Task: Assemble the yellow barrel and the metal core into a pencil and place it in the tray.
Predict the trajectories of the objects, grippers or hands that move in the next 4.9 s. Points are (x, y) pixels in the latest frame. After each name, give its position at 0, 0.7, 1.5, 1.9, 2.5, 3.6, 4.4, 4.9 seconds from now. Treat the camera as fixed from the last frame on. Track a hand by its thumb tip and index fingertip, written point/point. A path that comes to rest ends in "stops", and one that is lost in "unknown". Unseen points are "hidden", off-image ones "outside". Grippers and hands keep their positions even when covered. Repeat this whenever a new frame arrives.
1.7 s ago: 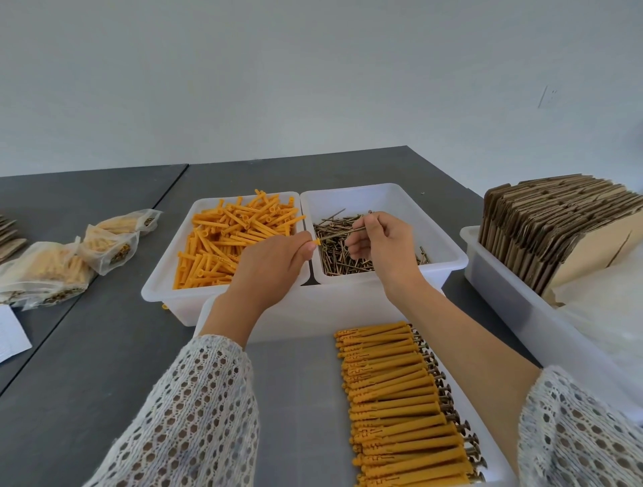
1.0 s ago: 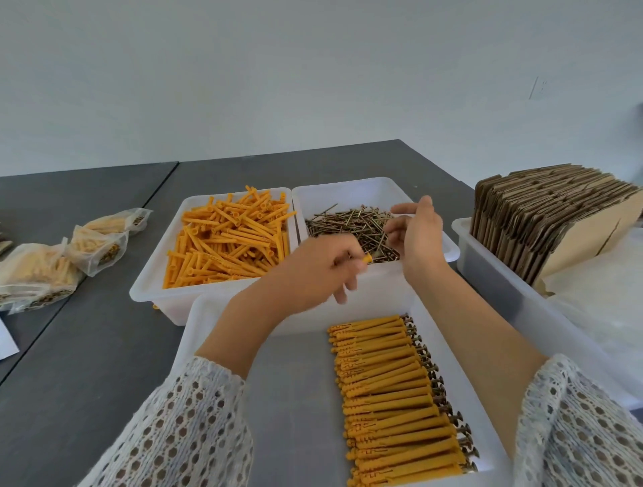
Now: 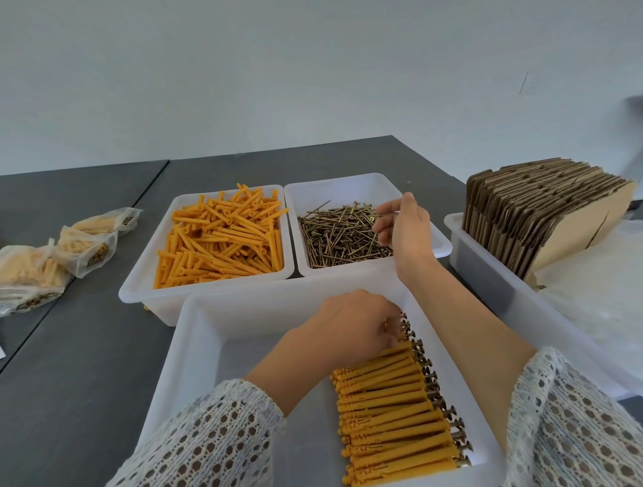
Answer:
yellow plastic barrel: hidden hidden hidden hidden hidden hidden (269, 242) (259, 229)
metal screw core: hidden hidden hidden hidden hidden hidden (360, 208) (381, 207)
left hand: (398, 338)/(395, 335) (399, 348)/(400, 340) (398, 339)/(395, 335) (401, 331)/(399, 330) (336, 225)/(342, 235) (250, 253)/(269, 265) (264, 241)/(270, 236) (264, 224)/(258, 220)
right hand: (410, 197)/(376, 212) (405, 197)/(372, 214) (400, 198)/(371, 217) (399, 197)/(370, 219) (371, 220)/(366, 231) (353, 248)/(358, 263) (383, 203)/(368, 205) (384, 207)/(381, 206)

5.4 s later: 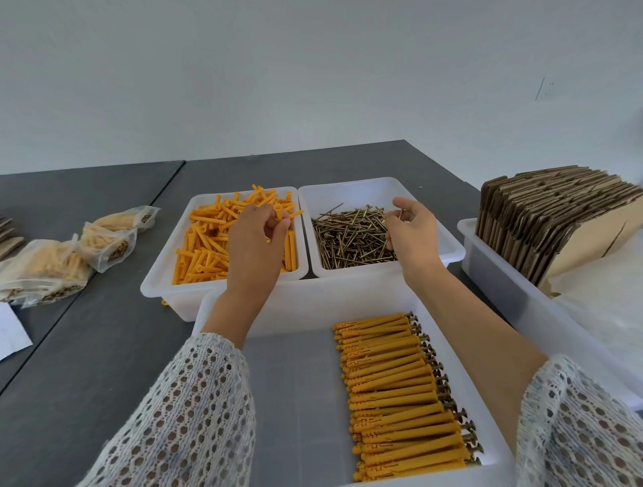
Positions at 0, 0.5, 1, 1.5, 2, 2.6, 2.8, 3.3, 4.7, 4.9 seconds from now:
yellow plastic barrel: (279, 221) (296, 225) (309, 241) (313, 244) (331, 231) (409, 324) hidden hidden hidden hidden
metal screw core: (400, 213) (389, 213) (358, 221) (354, 224) (348, 218) (423, 321) hidden hidden hidden hidden
left hand: (283, 217)/(279, 231) (292, 226)/(289, 237) (311, 239)/(310, 238) (319, 244)/(317, 248) (339, 234)/(336, 237) (414, 326)/(399, 323) (412, 316)/(404, 315) (391, 325)/(397, 329) (271, 249)/(270, 249) (281, 255)/(286, 267)
right hand: (391, 216)/(396, 197) (389, 214)/(396, 196) (357, 212)/(355, 217) (357, 214)/(361, 216) (390, 193)/(359, 215) (408, 205)/(381, 216) (406, 207)/(380, 219) (403, 210)/(379, 219) (358, 244)/(366, 259) (357, 251)/(368, 262)

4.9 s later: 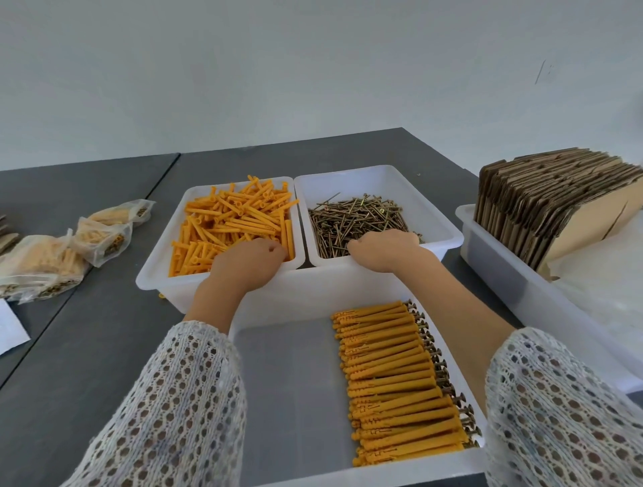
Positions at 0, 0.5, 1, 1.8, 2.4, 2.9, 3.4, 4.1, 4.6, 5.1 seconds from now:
yellow plastic barrel: hidden hidden (267, 225) (305, 214) (314, 220) (335, 214) (403, 312) hidden hidden hidden
metal screw core: hidden hidden (363, 217) (348, 204) (352, 213) (353, 194) (423, 310) hidden hidden hidden
left hand: (277, 245)/(283, 258) (262, 241)/(271, 232) (279, 238)/(282, 218) (289, 212)/(290, 212) (302, 221)/(300, 222) (332, 218)/(334, 225) (395, 309)/(389, 311) (391, 319)/(386, 317) (333, 225)/(341, 233) (269, 248)/(278, 251)
right hand: (355, 239)/(366, 251) (358, 236)/(356, 243) (368, 208)/(362, 219) (366, 203)/(353, 203) (365, 209)/(349, 210) (376, 183)/(367, 175) (442, 202)/(425, 195) (433, 202)/(418, 195) (359, 230)/(364, 245) (361, 240)/(374, 254)

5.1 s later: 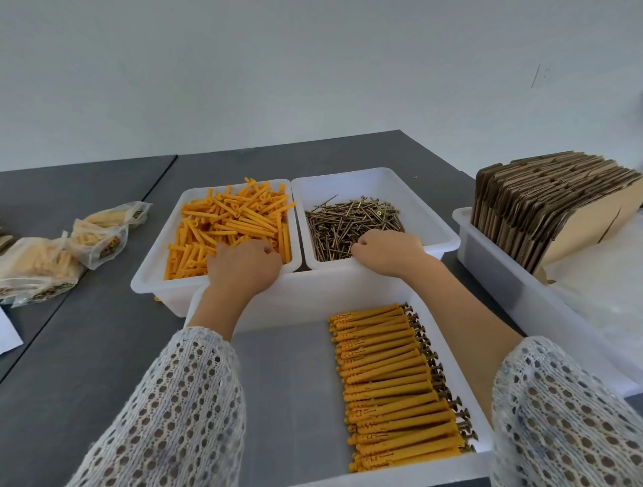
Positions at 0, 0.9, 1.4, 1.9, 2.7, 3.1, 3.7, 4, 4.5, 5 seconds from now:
yellow plastic barrel: hidden (305, 236) (326, 218) (327, 234) (401, 304) hidden hidden hidden hidden hidden
metal screw core: hidden (381, 199) (360, 197) (357, 212) (415, 303) hidden hidden hidden hidden hidden
yellow plastic barrel: hidden hidden hidden hidden hidden hidden hidden hidden (266, 239) (296, 210)
metal screw core: hidden hidden hidden hidden hidden hidden hidden hidden (352, 239) (379, 211)
left hand: (266, 251)/(274, 254) (305, 231)/(305, 231) (325, 223)/(310, 251) (326, 233)/(306, 258) (389, 297)/(381, 296) (380, 309)/(380, 307) (349, 240)/(344, 258) (268, 252)/(265, 259) (265, 239)/(274, 231) (289, 206)/(291, 207)
right hand: (357, 243)/(371, 257) (397, 191)/(383, 207) (384, 178)/(370, 202) (381, 193)/(371, 214) (424, 188)/(387, 208) (416, 188)/(385, 210) (348, 240)/(348, 251) (351, 245)/(362, 265) (363, 230)/(348, 237) (390, 197)/(389, 201)

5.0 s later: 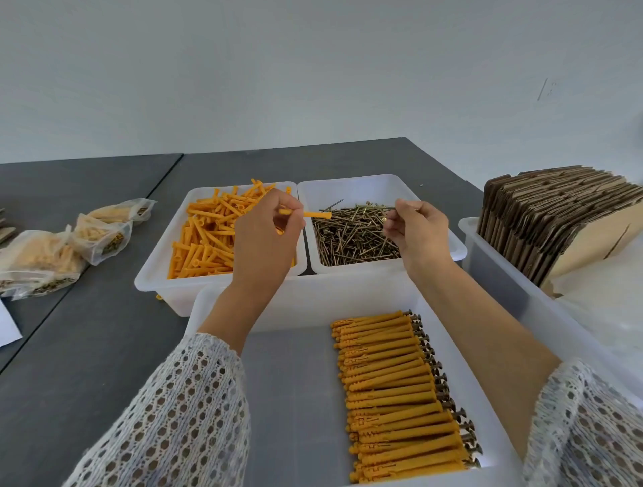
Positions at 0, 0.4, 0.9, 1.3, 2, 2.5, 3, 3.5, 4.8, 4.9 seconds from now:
yellow plastic barrel: (304, 214) (341, 224) (343, 229) (340, 229) (364, 214) (400, 309) (402, 316) hidden hidden hidden
metal screw core: (387, 218) (386, 199) (396, 204) (377, 198) (377, 191) (418, 306) (418, 315) hidden hidden hidden
left hand: (298, 209)/(300, 211) (328, 235)/(337, 227) (328, 238)/(332, 232) (333, 236)/(338, 237) (365, 225)/(368, 230) (396, 300)/(393, 302) (398, 305)/(385, 308) (379, 310)/(385, 328) (293, 250)/(295, 245) (292, 251)/(295, 249)
right hand: (398, 204)/(397, 208) (377, 203)/(379, 192) (380, 208)/(384, 198) (365, 211)/(359, 200) (430, 210)/(415, 204) (424, 217)/(411, 208) (421, 217)/(403, 209) (417, 218)/(400, 210) (365, 245)/(359, 258) (364, 239)/(356, 249)

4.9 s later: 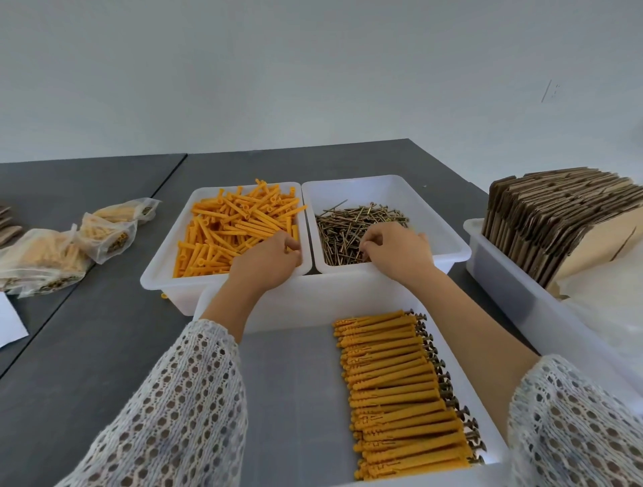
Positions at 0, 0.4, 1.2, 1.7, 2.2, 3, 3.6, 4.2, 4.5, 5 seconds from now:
yellow plastic barrel: (294, 238) (303, 221) (327, 235) (348, 238) (385, 305) hidden hidden hidden hidden hidden
metal screw core: hidden (387, 202) (364, 225) (386, 259) (412, 298) hidden hidden hidden hidden hidden
yellow plastic barrel: hidden hidden hidden hidden hidden hidden (273, 233) (339, 217) (343, 216) (350, 224)
metal screw core: hidden hidden hidden hidden hidden hidden (370, 243) (400, 188) (407, 198) (401, 199)
left hand: (296, 251)/(299, 249) (297, 235)/(295, 223) (318, 238)/(320, 242) (341, 236)/(343, 237) (369, 298)/(369, 298) (313, 227)/(316, 234) (283, 236)/(286, 230) (313, 221)/(316, 213) (310, 223)/(325, 216) (324, 231)/(336, 224)
right hand: (369, 239)/(360, 249) (390, 214)/(382, 211) (383, 226)/(364, 223) (381, 192)/(373, 176) (446, 219)/(433, 204) (369, 246)/(376, 257) (379, 232)/(373, 245) (400, 205)/(400, 201) (384, 201)/(388, 197) (380, 207)/(364, 206)

